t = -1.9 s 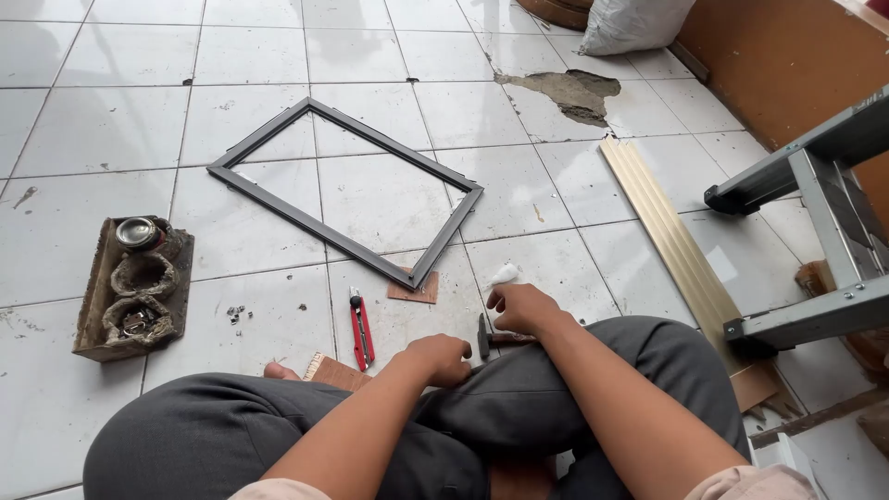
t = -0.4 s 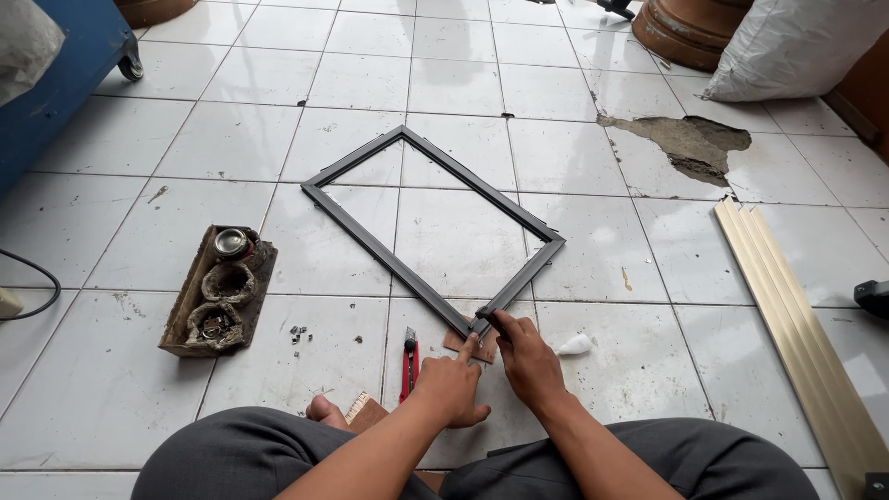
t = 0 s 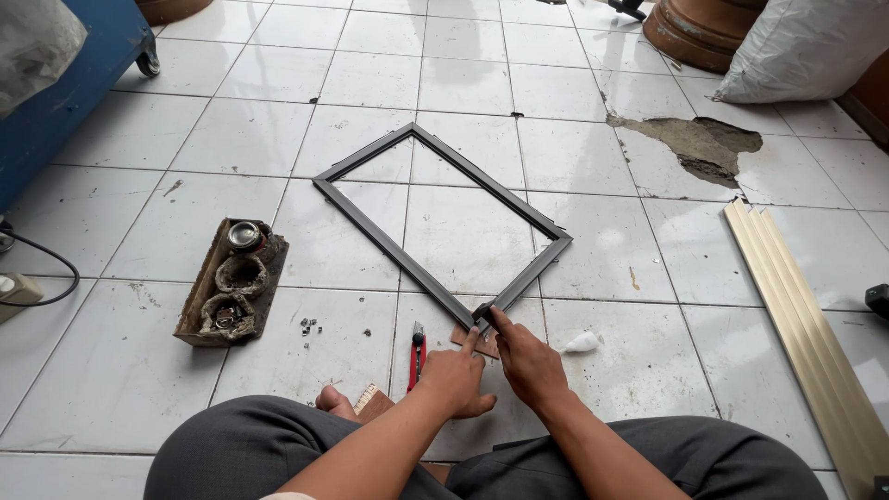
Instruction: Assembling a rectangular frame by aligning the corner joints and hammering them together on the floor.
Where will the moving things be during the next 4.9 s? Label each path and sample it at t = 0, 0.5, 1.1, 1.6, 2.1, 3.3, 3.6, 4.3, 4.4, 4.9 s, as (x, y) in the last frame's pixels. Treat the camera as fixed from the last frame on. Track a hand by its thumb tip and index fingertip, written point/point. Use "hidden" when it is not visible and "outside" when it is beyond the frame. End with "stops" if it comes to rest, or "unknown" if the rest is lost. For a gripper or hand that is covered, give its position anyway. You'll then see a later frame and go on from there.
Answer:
small wooden-handled hammer: (506, 331) (504, 329) (504, 328) (506, 325) (502, 331) (516, 376) (512, 384) stops
left hand: (488, 397)/(465, 365) (487, 413)/(454, 378) (497, 409)/(461, 375) (499, 412)/(461, 377) (498, 415)/(460, 383) (442, 351)/(451, 348) (457, 278)/(464, 290) (415, 237)/(429, 244) (417, 242)/(429, 249) (450, 360)/(461, 340)
right hand: (499, 341)/(496, 307) (495, 338)/(491, 305) (498, 338)/(494, 299) (498, 335)/(494, 297) (496, 345)/(492, 304) (512, 386)/(506, 376) (453, 357)/(457, 354) (306, 334)/(308, 330) (335, 329)/(338, 327) (504, 330)/(502, 320)

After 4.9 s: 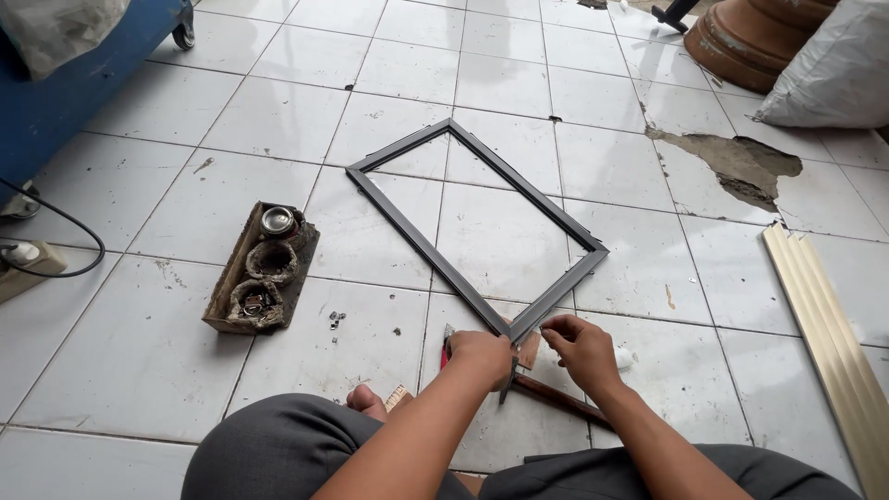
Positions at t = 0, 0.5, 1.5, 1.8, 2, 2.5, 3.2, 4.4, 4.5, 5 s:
small wooden-handled hammer: (551, 397) (551, 397) (551, 397) (551, 397) (551, 397) (551, 397) (551, 397) (565, 339) (557, 332) (546, 347)
left hand: (489, 363)/(498, 343) (495, 388)/(509, 350) (509, 397)/(508, 340) (510, 397)/(512, 341) (511, 400)/(507, 343) (510, 409)/(504, 346) (510, 408)/(505, 347) (493, 372)/(507, 341) stops
right hand: (547, 336)/(544, 326) (524, 335)/(521, 329) (535, 328)/(532, 317) (522, 330)/(515, 322) (520, 339)/(517, 335) (522, 339)/(519, 333) (520, 339)/(518, 332) (561, 343)/(559, 334) (555, 339)/(548, 318) (544, 346)/(534, 323)

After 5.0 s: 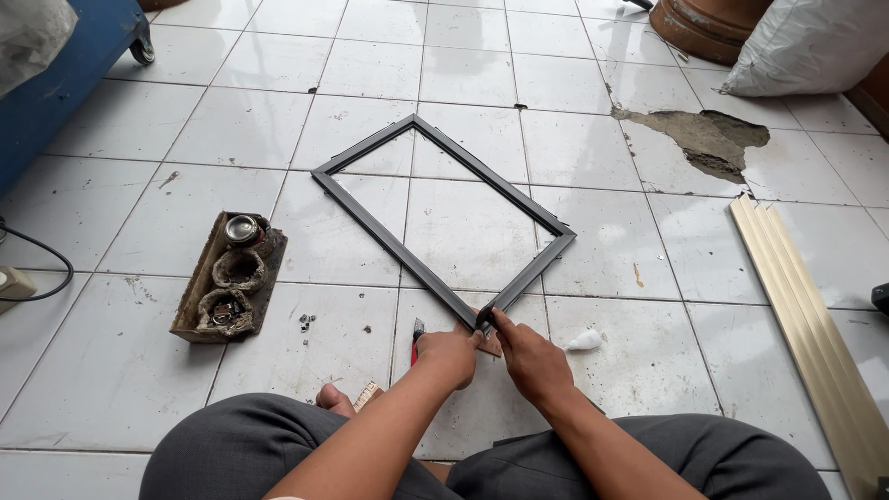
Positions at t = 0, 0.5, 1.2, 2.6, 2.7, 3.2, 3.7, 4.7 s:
dark gray rectangular frame: (444, 217) (444, 213) (444, 215) (443, 216) (446, 218) (447, 217) (445, 216) (517, 205)
small wooden-handled hammer: (504, 335) (503, 333) (504, 339) (511, 335) (522, 345) (522, 394) stops
left hand: (457, 360)/(475, 337) (455, 358)/(476, 333) (455, 361)/(477, 337) (454, 363)/(477, 335) (459, 356)/(476, 338) (456, 291)/(446, 290) (441, 275)/(444, 280) (402, 253)/(430, 248)
right hand: (503, 333)/(495, 312) (504, 332)/(495, 309) (501, 335)/(493, 314) (507, 341)/(506, 325) (520, 353)/(513, 347) (522, 319)/(495, 295) (506, 301)/(483, 286) (618, 252)/(593, 260)

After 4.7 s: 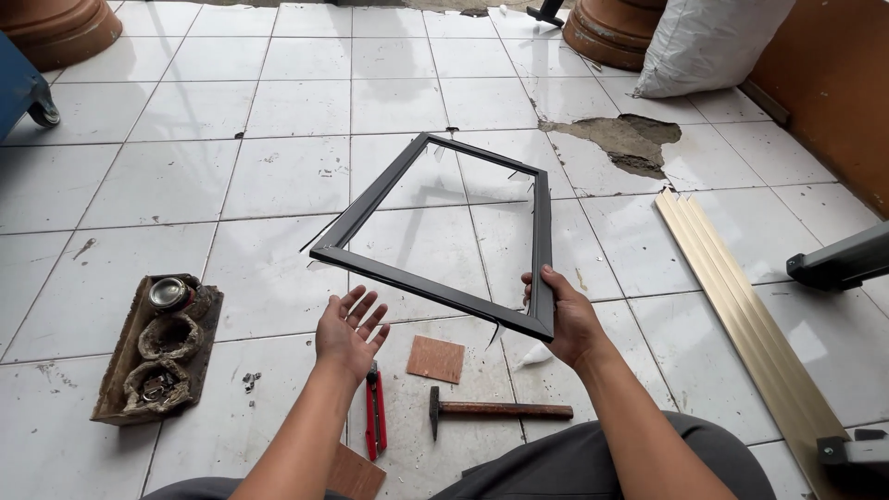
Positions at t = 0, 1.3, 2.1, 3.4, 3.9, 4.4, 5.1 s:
dark gray rectangular frame: (451, 226) (440, 244) stops
left hand: (331, 297)/(361, 287) (420, 349)/(419, 354) (378, 298)/(392, 328) (344, 303)/(359, 310) (336, 304)/(350, 309) (363, 309)/(370, 313) (420, 407)/(426, 371)
right hand: (546, 266)/(525, 276) (452, 329)/(455, 346) (350, 381)/(356, 386) (294, 396)/(303, 381) (222, 395)/(216, 378) (335, 374)/(336, 368) (443, 355)/(439, 349)

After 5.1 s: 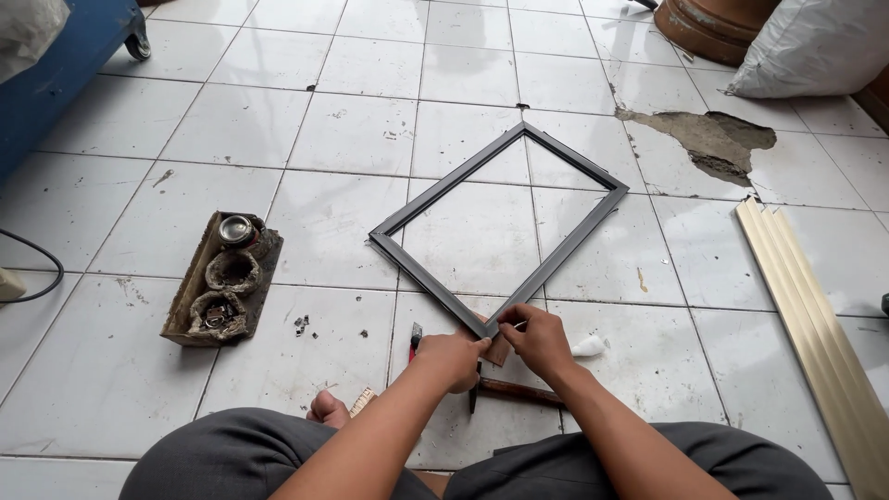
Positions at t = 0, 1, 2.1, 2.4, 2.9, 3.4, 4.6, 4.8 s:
small wooden-handled hammer: (518, 392) (518, 392) (526, 390) (538, 323) (522, 328) (511, 338) stops
left hand: (475, 374)/(483, 341) (492, 375)/(493, 352) (472, 343)/(475, 331) (472, 364)/(481, 330) stops
right hand: (506, 328)/(502, 321) (497, 336)/(493, 327) (495, 394)/(501, 376) (532, 335)/(536, 333) (511, 331)/(521, 324) (504, 335)/(502, 327) (509, 327)/(512, 326) (508, 332)/(510, 332)

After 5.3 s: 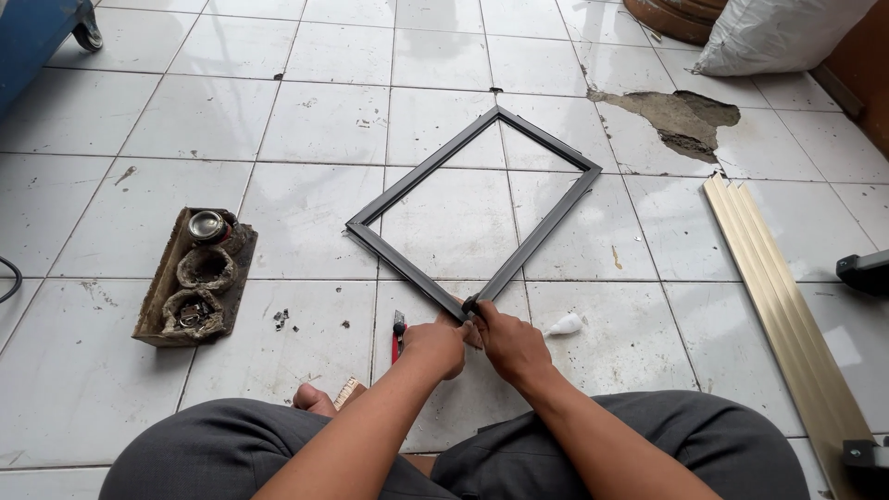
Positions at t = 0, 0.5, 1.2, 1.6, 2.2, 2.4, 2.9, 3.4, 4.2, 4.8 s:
small wooden-handled hammer: (488, 321) (489, 319) (479, 370) (489, 376) stops
left hand: (452, 354)/(463, 330) (453, 356)/(465, 328) (375, 276)/(390, 288) (374, 263)/(382, 264) (368, 272)/(377, 258) (372, 280)/(384, 264) (428, 334)/(434, 336) (450, 359)/(445, 351) stops
right hand: (478, 317)/(481, 319) (481, 318)/(485, 318) (434, 378)/(439, 361) (285, 354)/(286, 346) (292, 347)/(295, 342) (378, 345)/(385, 339) (473, 307)/(483, 304) (475, 321)/(462, 311) (473, 323)/(470, 294) (474, 323)/(475, 291)

